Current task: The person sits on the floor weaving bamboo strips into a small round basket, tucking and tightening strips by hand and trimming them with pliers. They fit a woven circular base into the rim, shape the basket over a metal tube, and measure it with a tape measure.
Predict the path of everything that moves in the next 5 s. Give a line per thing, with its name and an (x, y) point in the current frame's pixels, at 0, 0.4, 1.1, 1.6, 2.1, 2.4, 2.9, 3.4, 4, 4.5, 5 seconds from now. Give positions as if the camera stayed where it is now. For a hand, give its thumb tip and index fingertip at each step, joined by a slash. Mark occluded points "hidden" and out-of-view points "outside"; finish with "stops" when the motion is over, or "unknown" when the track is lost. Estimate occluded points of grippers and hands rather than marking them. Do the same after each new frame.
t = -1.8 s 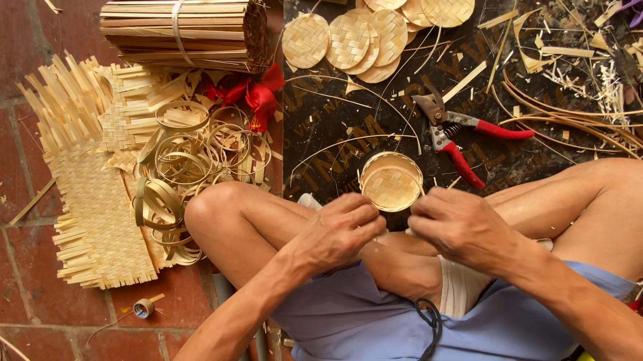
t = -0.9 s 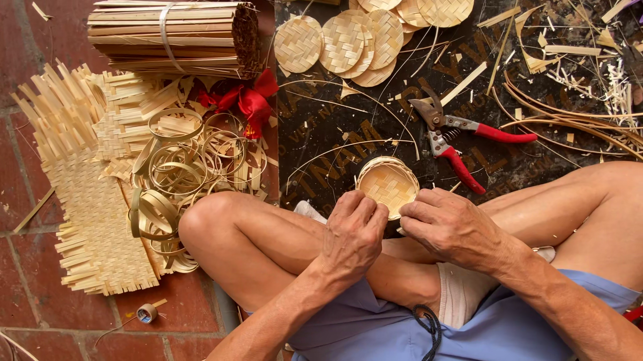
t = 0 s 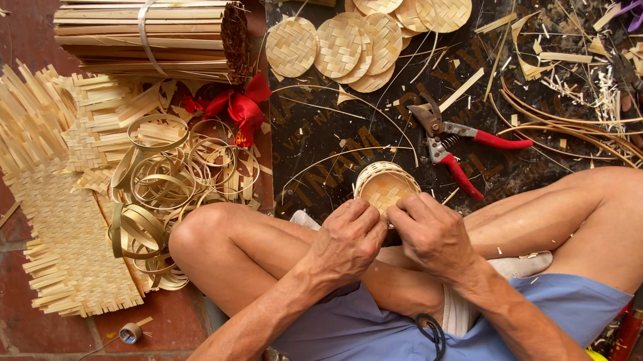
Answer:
left hand: (380, 237)/(378, 228) (376, 230)/(377, 219) (376, 231)/(374, 225) (384, 224)/(377, 225) (385, 228)/(382, 220) (384, 226)/(389, 206) (381, 223)/(390, 211) (377, 234)/(390, 225) (381, 244)/(387, 239) (380, 230)/(385, 232) (384, 216)/(383, 216)
right hand: (403, 221)/(393, 211) (411, 234)/(395, 218) (410, 231)/(398, 219) (395, 214)/(402, 219) (395, 216)/(403, 222) (397, 217)/(402, 221) (397, 221)/(399, 216) (409, 236)/(397, 225) (410, 247)/(404, 239) (416, 237)/(403, 224) (422, 223)/(406, 214)

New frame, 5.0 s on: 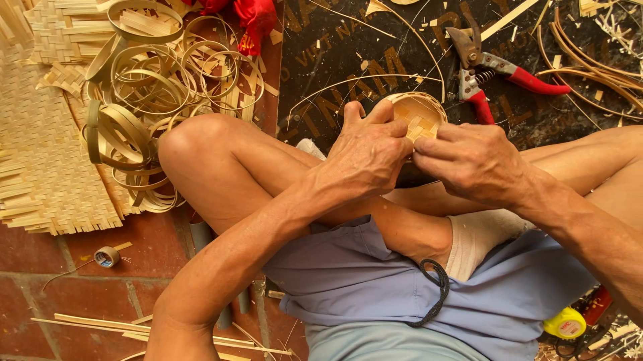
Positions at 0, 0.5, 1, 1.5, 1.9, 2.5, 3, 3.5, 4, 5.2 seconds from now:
small round woven bamboo basket: (415, 120) (411, 123) (386, 144) (394, 130) (391, 134) (390, 134) (386, 125) (393, 144) (393, 152) (415, 159)
left hand: (397, 160)/(395, 159) (394, 164)/(390, 164) (376, 178)/(376, 174) (385, 169)/(384, 163) (388, 164)/(392, 159) (388, 165)/(390, 163) (418, 153)/(409, 142) (379, 108)/(377, 98) (388, 120)/(382, 113) (389, 161)/(388, 141)
right hand: (437, 170)/(423, 158) (412, 167)/(415, 157) (388, 187)/(398, 185) (399, 175)/(407, 173) (399, 179)/(403, 175) (400, 170)/(408, 167) (421, 127)/(423, 116) (411, 109)/(406, 104) (403, 123)/(398, 118) (448, 167)/(448, 152)

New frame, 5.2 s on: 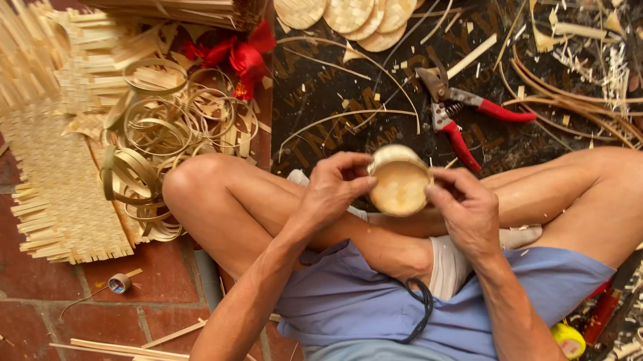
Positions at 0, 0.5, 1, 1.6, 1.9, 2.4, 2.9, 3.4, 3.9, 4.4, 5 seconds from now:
small round woven bamboo basket: (399, 182) (388, 178) (400, 166) (401, 170) (402, 171) (399, 175) (402, 172) (394, 182) (384, 195) (407, 173) (410, 177)
left hand: (374, 184)/(373, 165) (362, 172)/(363, 167) (365, 178)/(367, 146) (378, 176)/(379, 154) (380, 177)/(381, 156) (378, 180)/(382, 159) (383, 173)/(387, 157) (387, 165)/(400, 148) (367, 191)/(369, 176) (384, 175)/(383, 160) (385, 180)/(380, 161)
right hand: (430, 189)/(430, 174) (426, 187)/(416, 176) (422, 195)/(442, 151) (407, 201)/(393, 175) (401, 207)/(396, 189) (398, 206)/(400, 198) (400, 204)/(401, 191) (386, 239)/(403, 218) (391, 241)/(394, 225) (404, 212)/(409, 205) (447, 171)/(446, 152)

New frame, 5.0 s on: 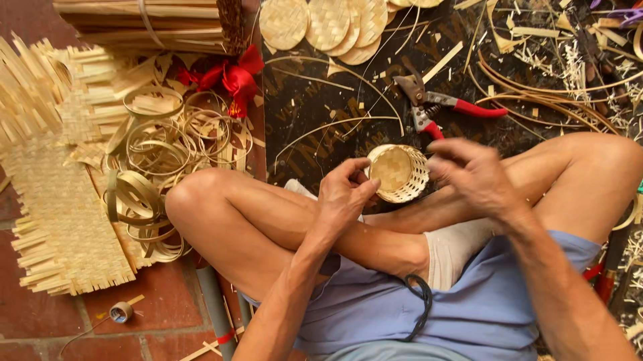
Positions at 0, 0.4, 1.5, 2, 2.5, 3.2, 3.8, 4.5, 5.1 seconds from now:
small round woven bamboo basket: (397, 173) (392, 175) (387, 162) (381, 162) (380, 163) (382, 165) (383, 164) (357, 153) (357, 153)
gray tube with red band: (216, 313) (216, 313) (216, 313) (216, 313) (216, 313) (216, 313) (216, 304) (216, 297) (394, 169)
left hand: (374, 178)/(368, 162) (370, 183)/(365, 165) (374, 169)/(354, 143) (361, 142)/(362, 139) (376, 143)/(376, 126) (371, 140)/(370, 128) (365, 142)/(360, 126) (229, 270)/(203, 271) (401, 216)/(383, 169)
right hand: (428, 164)/(426, 148) (417, 170)/(416, 162) (412, 170)/(426, 143) (391, 142)/(394, 104) (393, 137)/(389, 121) (377, 141)/(383, 108) (550, 155)/(554, 133) (429, 143)/(433, 129) (420, 178)/(397, 83)

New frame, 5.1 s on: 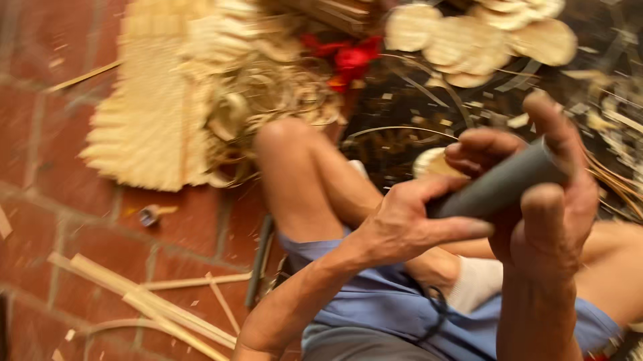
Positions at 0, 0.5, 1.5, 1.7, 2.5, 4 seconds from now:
small round woven bamboo basket: (437, 165) (437, 165) (455, 199) (457, 197) (459, 213) (466, 223)
gray tube with red band: (497, 187) (568, 237) (488, 197) (486, 202) (508, 246) (509, 236)
left hand: (480, 230)/(473, 187) (458, 157)/(457, 121) (434, 187)/(446, 176) (437, 184)/(448, 172) (437, 209)/(437, 197) (459, 208)/(459, 204)
right hand: (542, 194)/(532, 119) outside (537, 218)/(525, 199) (523, 232)/(508, 207) (564, 295)/(545, 267) (539, 270)/(528, 239)

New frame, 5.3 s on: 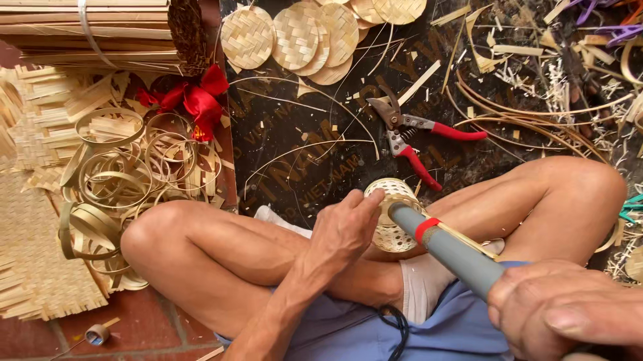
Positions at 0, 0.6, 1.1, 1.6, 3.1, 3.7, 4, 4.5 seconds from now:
small round woven bamboo basket: (393, 215) (390, 219) (389, 221) (388, 222) (382, 229) (386, 213) (382, 211) (385, 201)
gray tube with red band: (457, 256) (419, 233) (417, 234) hidden (518, 213) (436, 138) (419, 137) (419, 137)
left hand: (377, 210)/(382, 193) (374, 215)/(377, 197) (372, 220)/(377, 201) (369, 227)/(372, 208) (364, 254)/(365, 229) (372, 220)/(367, 197) (375, 240)/(366, 217) (381, 235)/(377, 221)
right hand: (552, 340)/(533, 303) (453, 310)/(450, 285) (469, 305)/(458, 290) unknown

